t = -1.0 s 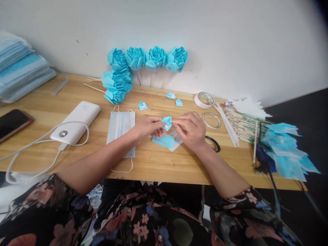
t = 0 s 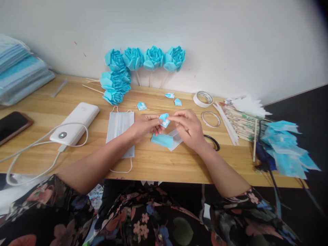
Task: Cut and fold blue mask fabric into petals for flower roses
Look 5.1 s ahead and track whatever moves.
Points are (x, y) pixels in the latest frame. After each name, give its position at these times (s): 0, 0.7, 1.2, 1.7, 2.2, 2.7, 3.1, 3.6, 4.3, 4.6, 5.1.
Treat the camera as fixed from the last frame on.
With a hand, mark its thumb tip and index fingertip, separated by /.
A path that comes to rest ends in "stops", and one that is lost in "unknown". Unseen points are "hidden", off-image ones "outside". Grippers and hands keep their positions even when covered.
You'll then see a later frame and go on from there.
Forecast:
folded blue fabric petal: (165, 120) (168, 121) (168, 124) (170, 127) (167, 118) (168, 119) (168, 119) (168, 121) (170, 125) (171, 123) (169, 120)
left hand: (166, 121)/(164, 127) (167, 124)/(164, 127) (167, 126)/(162, 131) (168, 129)/(164, 133) (169, 122)/(162, 126) (164, 123)/(161, 124) (164, 123)/(161, 125) (168, 124)/(162, 127) (169, 128)/(161, 131) (168, 127)/(161, 130) (166, 123)/(162, 127)
right hand: (178, 122)/(167, 120) (169, 125)/(166, 114) (170, 123)/(168, 113) (169, 124)/(167, 114) (170, 122)/(168, 123) (172, 122)/(172, 126) (170, 124)/(174, 129) (170, 123)/(174, 127) (171, 121)/(170, 126) (176, 116)/(175, 126) (170, 125)/(176, 129)

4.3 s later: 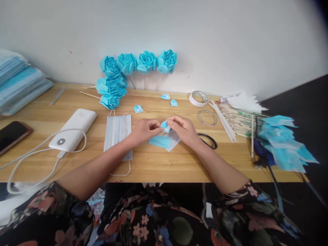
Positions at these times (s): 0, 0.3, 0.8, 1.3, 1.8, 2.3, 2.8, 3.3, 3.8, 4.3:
folded blue fabric petal: (166, 126) (166, 124) (164, 121) (163, 120) (163, 123) (163, 125) (165, 125) (162, 119) (162, 121) (164, 118)
left hand: (165, 129)/(158, 133) (164, 128)/(158, 132) (162, 124)/(158, 128) (160, 124)/(156, 126) (165, 126)/(157, 129) (162, 128)/(155, 131) (163, 125)/(160, 128) (160, 119)/(155, 123) (161, 123)/(156, 125) (148, 110)/(149, 113)
right hand: (167, 122)/(166, 127) (171, 117)/(171, 127) (166, 126)/(172, 129) (167, 122)/(169, 126) (167, 123)/(168, 128) (168, 119)/(169, 127) (165, 122)/(167, 125) (165, 121)/(165, 126) (164, 126)/(169, 130) (169, 121)/(169, 127)

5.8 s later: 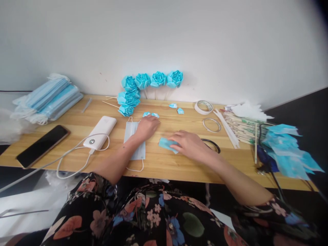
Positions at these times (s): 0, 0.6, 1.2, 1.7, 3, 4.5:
blue and white rectangle of mask fabric: (168, 144) (168, 145) (166, 145) (168, 150) (182, 122) (166, 125)
left hand: (156, 125)/(159, 126) (157, 121)/(160, 122) (145, 134)/(148, 132) (154, 118)/(156, 114) (175, 129)/(177, 136) (169, 122)/(166, 125)
right hand: (171, 145)/(166, 141) (177, 146)/(176, 141) (173, 144)/(169, 141) (176, 151)/(173, 148) (188, 129)/(185, 120) (174, 129)/(171, 127)

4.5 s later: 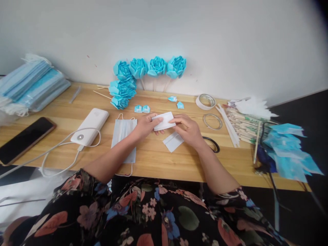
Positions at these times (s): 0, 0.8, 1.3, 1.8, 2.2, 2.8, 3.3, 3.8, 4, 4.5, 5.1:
blue and white rectangle of mask fabric: (163, 121) (164, 124) (164, 121) (166, 124) (166, 124) (165, 126) (166, 129) (165, 132) stops
thin white tape roll: (213, 121) (213, 121) (213, 121) (213, 121) (213, 121) (213, 123) (214, 122) (223, 118) (223, 118) (223, 118) (225, 116)
left hand: (166, 118)/(164, 121) (168, 124)/(167, 118) (168, 126)/(167, 115) (164, 126)/(167, 113) (161, 123)/(163, 111) (160, 124)/(163, 114) (160, 124)/(165, 120) (161, 126)/(165, 126) (162, 126)/(166, 126) (162, 126)/(166, 125) (161, 125)/(165, 121)
right hand: (172, 126)/(169, 124) (171, 124)/(173, 124) (171, 124)/(170, 116) (170, 126)/(169, 112) (184, 118)/(183, 107) (221, 138)/(217, 130) (214, 129)/(212, 129) (221, 127)/(221, 126) (221, 126)/(221, 127) (222, 127)/(222, 127) (225, 125)/(224, 126)

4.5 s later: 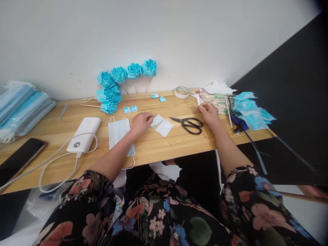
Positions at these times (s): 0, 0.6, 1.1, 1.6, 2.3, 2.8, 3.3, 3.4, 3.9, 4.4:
thin white tape roll: (198, 100) (199, 98) (200, 97) (174, 109) (164, 113) (160, 107) (153, 102) (152, 101) (151, 101) (158, 104)
black scissors: (188, 124) (188, 124) (188, 124) (188, 124) (185, 124) (184, 123) (182, 115) (179, 114) (170, 115) (167, 117)
left hand: (151, 118)/(155, 118) (151, 117)/(153, 114) (151, 117)/(152, 114) (154, 111)/(154, 98) (159, 116)/(159, 120) (156, 109)/(158, 115) (148, 102)/(153, 108) (147, 101)/(152, 109) (146, 101)/(151, 109) (155, 106)/(155, 114)
right hand: (199, 107)/(199, 107) (200, 104)/(200, 105) (201, 103)/(200, 104) (181, 111)/(179, 112) (182, 115)/(177, 112) (190, 126)/(184, 120) (181, 116)/(169, 112) (182, 114)/(166, 113) (173, 109)/(158, 118) (171, 111)/(156, 120)

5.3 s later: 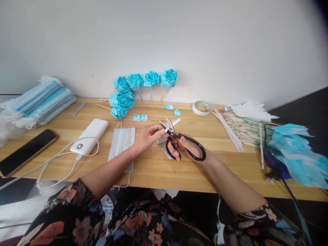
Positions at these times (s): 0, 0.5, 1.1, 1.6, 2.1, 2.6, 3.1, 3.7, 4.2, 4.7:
thin white tape roll: (173, 124) (172, 122) (166, 120) (165, 120) (168, 121) (169, 123) (168, 121) (164, 123) (174, 134) (178, 141)
black scissors: (176, 139) (178, 139) (178, 150) (180, 143) (181, 143) (180, 144) (183, 139) (217, 139) (193, 161) (196, 164)
left hand: (169, 131)/(166, 136) (169, 131)/(167, 136) (161, 124)/(162, 131) (159, 122)/(159, 135) (163, 127)/(161, 138) (165, 130)/(162, 141) (165, 129)/(165, 137) (163, 127)/(163, 134) (173, 142)/(172, 143) (175, 152)/(176, 151)
right hand: (182, 137)/(167, 147) (180, 137)/(165, 141) (192, 156)/(162, 156) (182, 141)/(166, 149) (183, 140)/(168, 148) (181, 141)/(168, 149) (183, 139)/(171, 146) (221, 143)/(210, 134) (201, 152)/(203, 158) (182, 150)/(175, 149)

